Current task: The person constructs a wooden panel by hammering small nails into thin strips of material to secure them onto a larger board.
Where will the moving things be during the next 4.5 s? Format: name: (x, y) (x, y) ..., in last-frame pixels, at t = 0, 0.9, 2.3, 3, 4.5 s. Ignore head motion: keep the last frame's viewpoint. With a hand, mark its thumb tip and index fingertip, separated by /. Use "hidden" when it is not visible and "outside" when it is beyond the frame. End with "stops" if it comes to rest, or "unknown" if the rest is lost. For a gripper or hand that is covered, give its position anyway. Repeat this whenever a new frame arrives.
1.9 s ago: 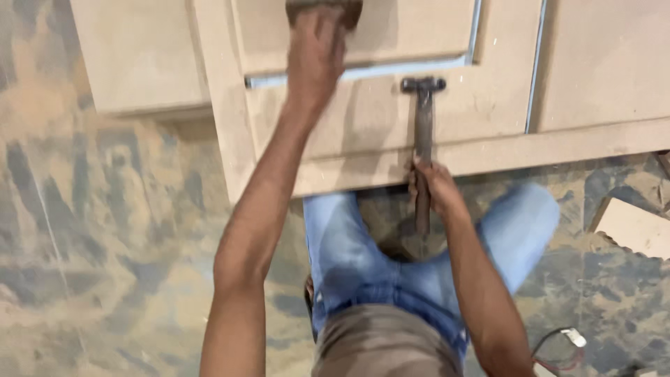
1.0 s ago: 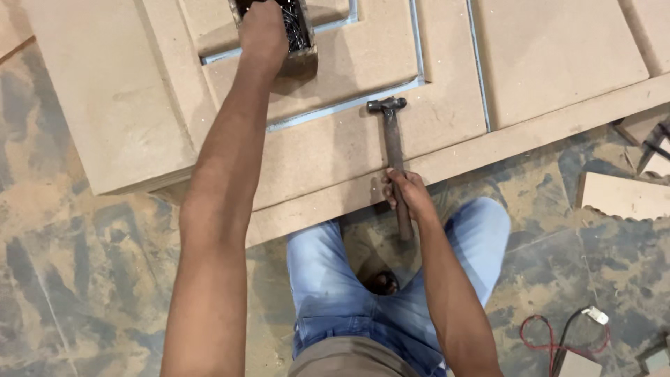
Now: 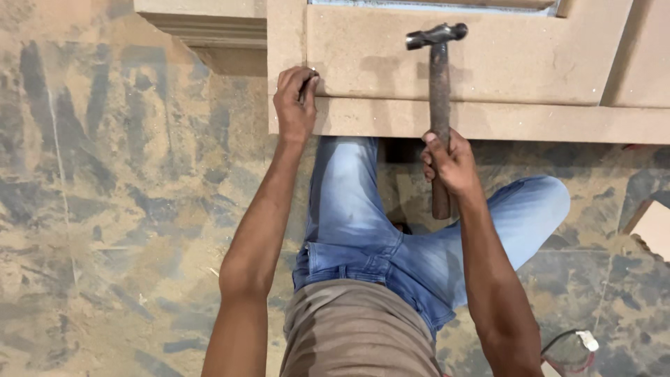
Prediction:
ball-peen hammer with wooden handle: (440, 99) (364, 91) (476, 103) (368, 77) (458, 109)
left hand: (315, 80)/(312, 73) (319, 84)/(314, 74) (310, 93)/(308, 84) (265, 91)/(285, 115) (272, 95)/(285, 121)
right hand: (429, 136)/(428, 143) (396, 141)/(411, 134) (416, 144)/(418, 145) (390, 143)/(404, 125) (400, 147)/(407, 137)

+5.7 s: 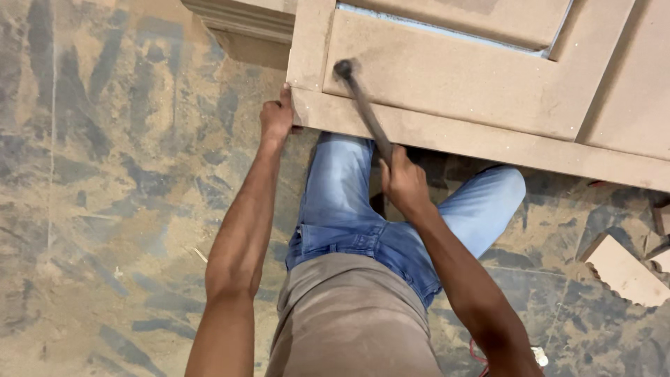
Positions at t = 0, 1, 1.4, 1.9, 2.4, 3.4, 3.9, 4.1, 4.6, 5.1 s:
ball-peen hammer with wooden handle: (365, 113) (438, 137) (399, 91) (369, 108) (384, 107) (558, 122) outside outside hidden hidden
left hand: (286, 83)/(294, 112) (285, 82)/(295, 111) (288, 84)/(292, 113) (282, 83)/(292, 109) (292, 94)/(293, 111) (382, 108)/(379, 95) (555, 199)/(513, 241) (599, 282)/(586, 307) (329, 334)/outside unknown
right hand: (382, 159)/(393, 149) (398, 167)/(410, 156) (399, 153)/(411, 144) (384, 156)/(395, 152) (388, 155)/(396, 150) (508, 167)/(508, 163) outside outside unknown

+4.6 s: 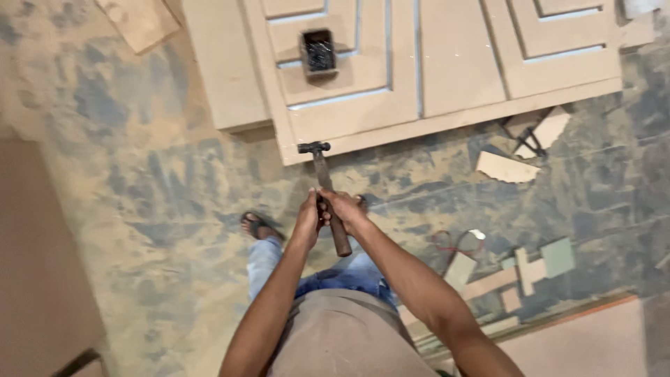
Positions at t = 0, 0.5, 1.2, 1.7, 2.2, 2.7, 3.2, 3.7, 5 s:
ball-peen hammer with wooden handle: (325, 182) (251, 151) outside outside outside outside outside outside (255, 40)
wooden box of nails: (318, 53) (318, 53) (318, 53) (318, 53) (318, 53) (318, 53) (318, 53) (318, 53) (412, 6)
left hand: (312, 191)/(326, 200) (163, 176)/(178, 174) outside outside outside outside outside outside outside/(407, 0)
right hand: (322, 191)/(323, 202) (243, 152)/(243, 160) outside outside outside outside outside outside (261, 35)/(259, 33)

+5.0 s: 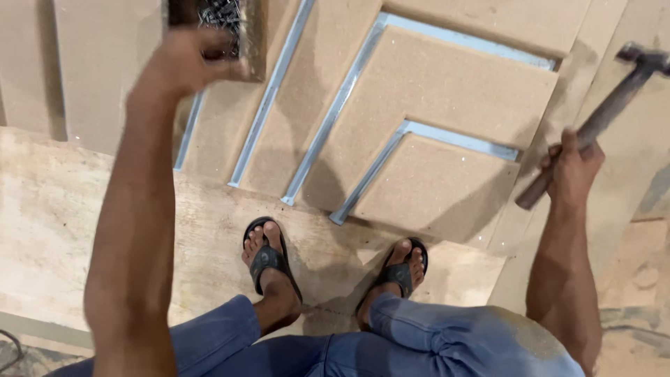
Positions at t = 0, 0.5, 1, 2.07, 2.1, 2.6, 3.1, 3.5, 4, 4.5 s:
ball-peen hammer with wooden handle: (602, 117) (487, 100) (451, 111) (436, 53) (437, 54) (454, 22) outside (467, 47) (464, 50) (461, 50)
right hand: (568, 130)/(565, 137) (465, 124)/(467, 133) (433, 130)/(435, 138) (419, 77)/(421, 83) (419, 77)/(421, 83) (447, 68)/(455, 61) (458, 42)/(472, 26) (451, 73)/(450, 80) (447, 79)/(448, 84) (445, 79)/(445, 84)

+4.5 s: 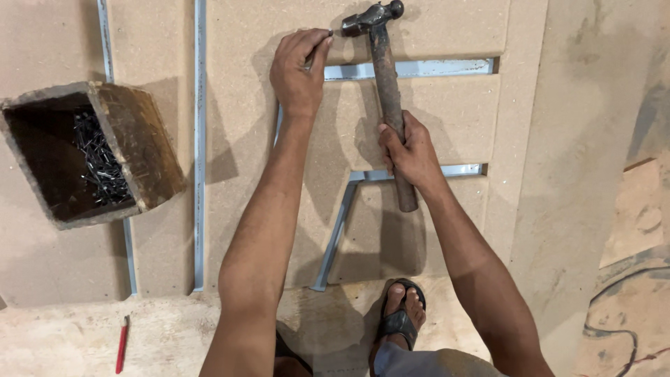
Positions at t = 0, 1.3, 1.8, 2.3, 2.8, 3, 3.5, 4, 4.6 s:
ball-peen hammer with wooden handle: (388, 92) (436, 36) (377, 73) (390, 78) (407, 35) (393, 57) (394, 45) (412, 65) (422, 56)
left hand: (330, 41)/(326, 35) (330, 48)/(329, 38) (328, 48)/(328, 40) (334, 153)/(328, 123) (332, 155)/(325, 124) (334, 157)/(328, 126) (330, 159)/(326, 126) stops
right hand: (382, 129)/(384, 132) (421, 122)/(444, 101) (402, 119)/(422, 109) (404, 121)/(426, 115) (416, 114)/(433, 110) (405, 124)/(420, 120) (405, 119)/(416, 117) (402, 126)/(418, 112) (416, 117)/(431, 112)

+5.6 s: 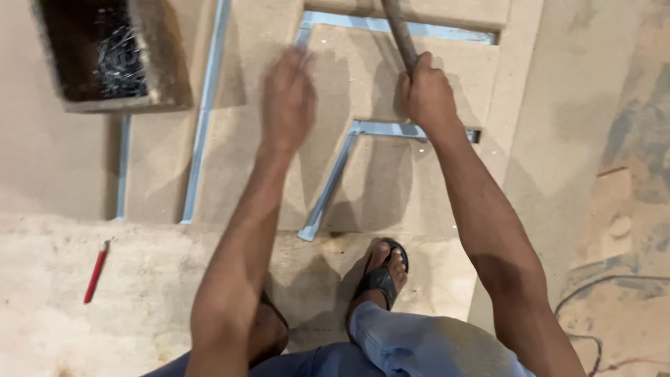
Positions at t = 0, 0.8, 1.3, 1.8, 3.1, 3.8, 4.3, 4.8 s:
ball-peen hammer with wooden handle: (401, 37) (418, 52) (424, 33) (510, 46) outside outside outside outside
left hand: (306, 82)/(308, 58) (122, 58)/(116, 55) outside outside outside (466, 27)/outside (462, 47)/(465, 1) (465, 40)/outside
right hand: (408, 74)/(426, 63) (412, 76)/(418, 75) (413, 75)/(420, 78) (473, 72)/(468, 82) (590, 3)/(606, 7) outside outside (589, 8)/(606, 1)

